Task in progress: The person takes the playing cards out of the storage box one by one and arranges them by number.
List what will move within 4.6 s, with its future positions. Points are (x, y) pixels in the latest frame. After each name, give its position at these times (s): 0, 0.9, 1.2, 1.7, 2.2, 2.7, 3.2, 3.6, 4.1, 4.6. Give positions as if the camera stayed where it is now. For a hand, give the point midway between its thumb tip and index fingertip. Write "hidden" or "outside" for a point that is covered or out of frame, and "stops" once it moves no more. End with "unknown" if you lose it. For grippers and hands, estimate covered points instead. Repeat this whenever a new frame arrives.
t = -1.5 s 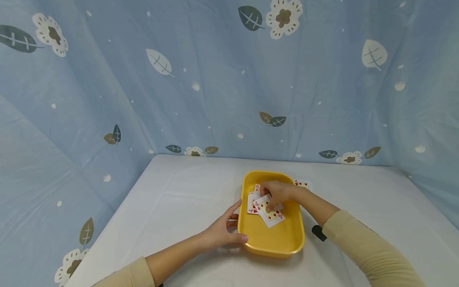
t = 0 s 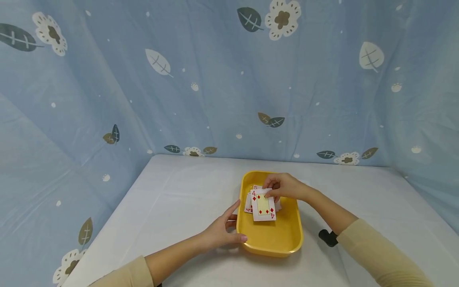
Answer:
four of diamonds playing card: (263, 205) (278, 194) (285, 190) (296, 186) (308, 182) (322, 182) (328, 187) (329, 189) (328, 190) (325, 191)
right hand: (264, 195) (282, 185) (290, 181) (301, 176) (314, 172) (330, 173) (334, 178) (334, 180) (333, 183) (329, 184)

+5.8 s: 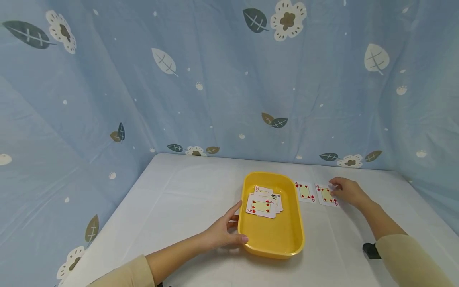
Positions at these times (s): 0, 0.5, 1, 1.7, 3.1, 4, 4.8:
right hand: (330, 189) (324, 187) (315, 185) (303, 187) (277, 196) (263, 204) (256, 211)

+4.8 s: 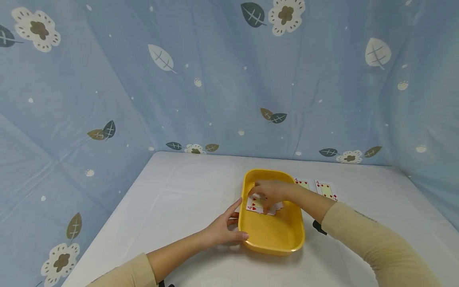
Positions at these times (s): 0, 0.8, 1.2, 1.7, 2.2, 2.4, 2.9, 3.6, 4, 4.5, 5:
four of hearts playing card: (261, 203) (265, 205) (266, 203) (271, 202) (271, 199) (270, 198) (267, 194) (268, 187) (273, 185) (285, 181) (297, 179)
right hand: (255, 207) (259, 205) (260, 203) (265, 197) (267, 190) (268, 189) (267, 185) (270, 180) (276, 177) (288, 174) (301, 172)

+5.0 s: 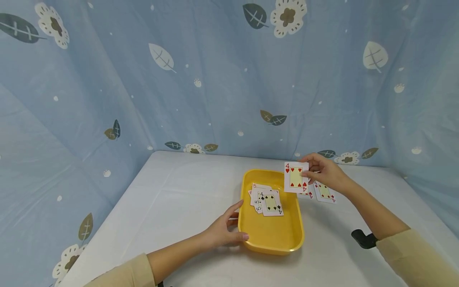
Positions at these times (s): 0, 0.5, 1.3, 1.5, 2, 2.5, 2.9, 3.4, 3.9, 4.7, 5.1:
four of hearts playing card: (296, 178) (308, 176) (322, 176) (326, 178) (338, 181) (350, 187) (352, 190) (352, 192) (351, 192) (347, 193) (346, 193)
right hand: (300, 171) (313, 169) (327, 170) (331, 171) (344, 173) (354, 179) (355, 182) (354, 184) (355, 186) (352, 189) (352, 191)

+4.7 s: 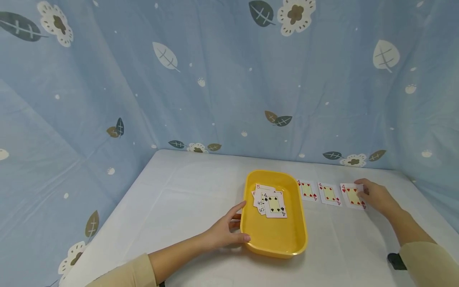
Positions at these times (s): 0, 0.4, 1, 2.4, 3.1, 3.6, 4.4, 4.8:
right hand: (358, 192) (359, 194) (355, 192) (325, 187) (308, 187) (295, 187) (271, 191) (272, 197)

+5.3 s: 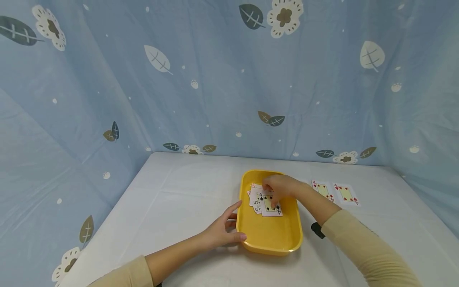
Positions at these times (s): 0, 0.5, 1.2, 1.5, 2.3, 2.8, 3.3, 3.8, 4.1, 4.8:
four of spades playing card: (270, 203) (266, 205) (256, 204) (256, 199) (260, 194) (267, 191) (279, 189) (289, 187) (294, 188) (314, 188)
right hand: (267, 201) (265, 203) (255, 197) (255, 192) (262, 186) (269, 184) (283, 182) (293, 181) (299, 182) (319, 182)

